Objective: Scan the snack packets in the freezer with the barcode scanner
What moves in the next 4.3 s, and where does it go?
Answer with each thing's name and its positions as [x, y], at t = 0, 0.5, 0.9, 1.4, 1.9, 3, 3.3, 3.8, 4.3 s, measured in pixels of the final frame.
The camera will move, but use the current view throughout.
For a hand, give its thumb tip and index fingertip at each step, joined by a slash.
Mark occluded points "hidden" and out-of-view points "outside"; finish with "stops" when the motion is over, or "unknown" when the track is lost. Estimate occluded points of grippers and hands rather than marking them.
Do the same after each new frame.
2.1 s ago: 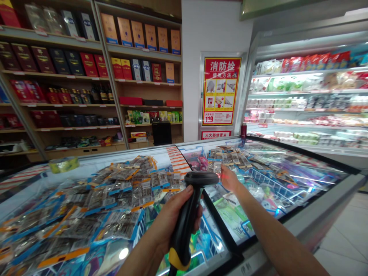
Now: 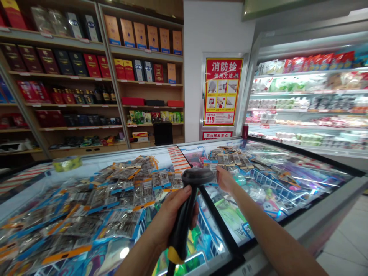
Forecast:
black and yellow barcode scanner: [186, 208] [183, 203] [207, 189] [222, 187] [223, 218] [227, 224] [211, 204] [187, 207] [184, 210]
clear snack packet with blue trim: [210, 169] [197, 179] [186, 187] [171, 198] [165, 172] [159, 178] [150, 175] [132, 175] [138, 173]
left hand: [190, 186]/[196, 201] [186, 183]/[188, 191] [199, 173]/[205, 177] [196, 189]/[186, 180] [166, 173]/[165, 172] [158, 177]/[158, 175] [150, 175]/[151, 173] [129, 174]/[131, 172] [135, 171]/[138, 169]

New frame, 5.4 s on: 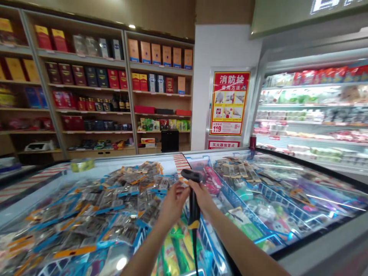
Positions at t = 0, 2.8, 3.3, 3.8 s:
black and yellow barcode scanner: [194, 199] [168, 196] [164, 197] [161, 200]
left hand: [185, 187]/[182, 183] [171, 194]/[173, 195] [166, 185]/[175, 185] [163, 189]/[173, 191]
right hand: [189, 181]/[186, 184] [200, 170]/[202, 164] unknown

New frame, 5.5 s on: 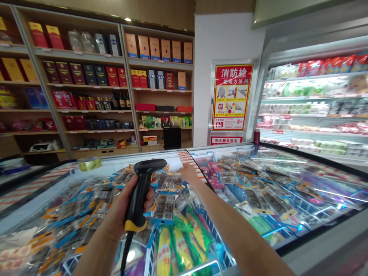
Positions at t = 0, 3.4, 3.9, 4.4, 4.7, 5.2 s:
black and yellow barcode scanner: [140, 195] [176, 218] [148, 201] [164, 206] [167, 211] [173, 218]
clear snack packet with blue trim: hidden [221, 175] [190, 175] stops
clear snack packet with pale orange trim: hidden hidden hidden hidden [254, 200] [222, 175]
left hand: [142, 178]/[154, 183] [179, 197]/[189, 208] [151, 181]/[163, 189] [168, 189]/[178, 199] [173, 193]/[182, 203] [177, 196]/[189, 208]

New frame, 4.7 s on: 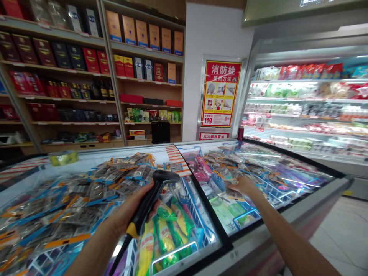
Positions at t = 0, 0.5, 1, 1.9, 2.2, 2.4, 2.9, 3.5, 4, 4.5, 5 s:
black and yellow barcode scanner: [148, 202] [154, 207] [163, 214] [163, 216] [163, 215] [161, 214] [156, 196] [209, 176] [207, 205] [211, 207] [262, 176]
clear snack packet with pale orange trim: [233, 189] [205, 168] [200, 170] [202, 168] [202, 168] [203, 168] [180, 183] [177, 188] [160, 170] [158, 169] [138, 171]
left hand: [155, 184]/[164, 194] [158, 187]/[170, 198] [168, 192]/[179, 204] [169, 194]/[180, 207] [169, 193]/[178, 206] [169, 192]/[176, 205] [157, 181]/[162, 192] [183, 185]/[176, 181] [157, 171]/[156, 171] [153, 170]/[152, 170] [145, 171]/[131, 163]
right hand: [229, 185]/[236, 188] [206, 164]/[206, 161] [203, 162]/[203, 160] [207, 159]/[203, 158] [208, 159]/[204, 157] [209, 159]/[205, 157] [185, 170]/[185, 167] [206, 162]/[202, 170] [198, 190]/[195, 197] [200, 189]/[198, 197] [256, 165]/[253, 168]

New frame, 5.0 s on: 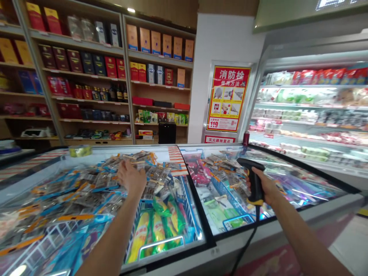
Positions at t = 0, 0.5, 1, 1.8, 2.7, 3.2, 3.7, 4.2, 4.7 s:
black and yellow barcode scanner: [255, 181] [269, 183] [248, 178] [210, 185] [210, 186] [231, 170] [242, 175] [233, 176] [210, 185]
clear snack packet with orange trim: hidden [240, 190] [201, 167] [162, 157] [162, 158] [154, 164] hidden hidden hidden
clear snack packet with orange trim: hidden hidden hidden hidden hidden hidden [216, 172] [201, 172] [176, 162]
left hand: [144, 167]/[133, 158] [248, 194]/[233, 184] [200, 170]/[200, 166] [162, 159]/[160, 155] [161, 159]/[160, 154] [153, 164]/[149, 159] [215, 169]/[212, 166] [199, 169]/[198, 168] [172, 161]/[169, 162]
right hand: [250, 169]/[247, 173] [265, 171]/[261, 174] [244, 166]/[239, 169] [202, 173]/[202, 180] [202, 174]/[202, 181] [225, 161]/[224, 165] [237, 165]/[237, 169] [228, 166]/[227, 171] [202, 173]/[202, 180]

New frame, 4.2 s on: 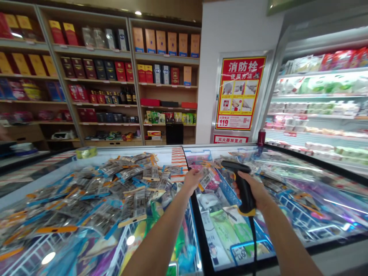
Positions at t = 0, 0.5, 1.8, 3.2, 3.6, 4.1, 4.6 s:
black and yellow barcode scanner: [243, 187] [212, 199] [237, 184] [223, 197] [225, 196] [258, 190] [252, 188]
clear snack packet with orange trim: [204, 178] [175, 166] [175, 172] hidden hidden hidden hidden
clear snack packet with orange trim: hidden hidden hidden [179, 166] [176, 166] [161, 183] [161, 183]
left hand: [202, 175]/[201, 174] [171, 165]/[168, 166] [165, 165]/[162, 157] [173, 163]/[177, 150] [168, 164]/[174, 153] [155, 163]/[160, 156] unknown
right hand: [237, 173]/[235, 181] [202, 183]/[202, 191] [230, 170]/[230, 176] [213, 182]/[214, 191] [217, 181]/[217, 189] [249, 175]/[250, 182] [246, 174]/[246, 183]

